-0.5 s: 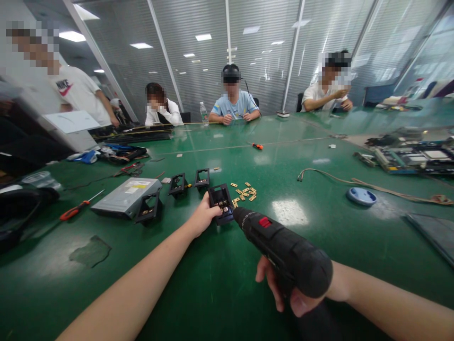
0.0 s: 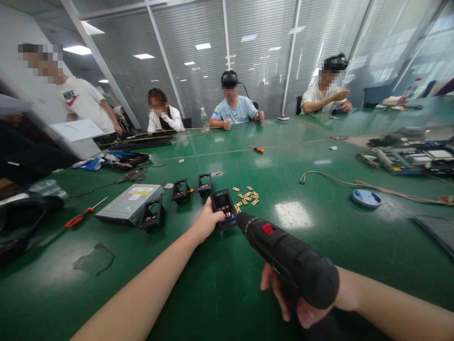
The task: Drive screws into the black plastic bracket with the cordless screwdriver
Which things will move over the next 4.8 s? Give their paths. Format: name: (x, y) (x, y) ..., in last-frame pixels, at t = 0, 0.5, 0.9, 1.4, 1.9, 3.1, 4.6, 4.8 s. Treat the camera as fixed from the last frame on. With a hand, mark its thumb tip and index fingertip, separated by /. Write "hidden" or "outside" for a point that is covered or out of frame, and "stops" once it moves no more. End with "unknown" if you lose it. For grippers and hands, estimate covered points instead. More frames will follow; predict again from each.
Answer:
black cordless screwdriver: (291, 262) (287, 260) (287, 261) (287, 260) (288, 261) (281, 254) hidden (279, 261)
right hand: (291, 317)/(264, 288) outside/(263, 290) outside/(264, 289) (306, 340)/(263, 289) outside/(266, 292) (271, 305)/(257, 224) unknown

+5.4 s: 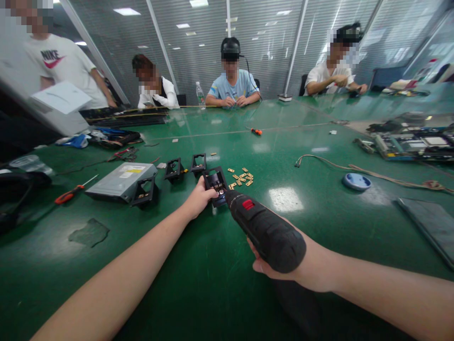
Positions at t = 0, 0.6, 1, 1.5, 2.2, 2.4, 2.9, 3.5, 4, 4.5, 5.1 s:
right hand: (255, 276)/(242, 215) (254, 277)/(238, 226) (254, 276)/(239, 209) (254, 277)/(245, 201) (253, 276)/(245, 206) (254, 277)/(244, 210) (256, 279)/(247, 231) (254, 276)/(243, 202) (255, 277)/(241, 223) stops

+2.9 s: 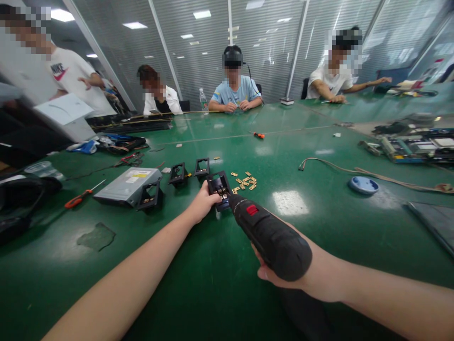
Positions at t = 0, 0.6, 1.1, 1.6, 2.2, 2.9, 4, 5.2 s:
right hand: (263, 286)/(252, 237) (261, 283)/(248, 208) (261, 284)/(247, 228) (260, 283)/(247, 228) (261, 283)/(246, 227) (260, 285)/(249, 214) (263, 285)/(250, 207) (262, 285)/(250, 207)

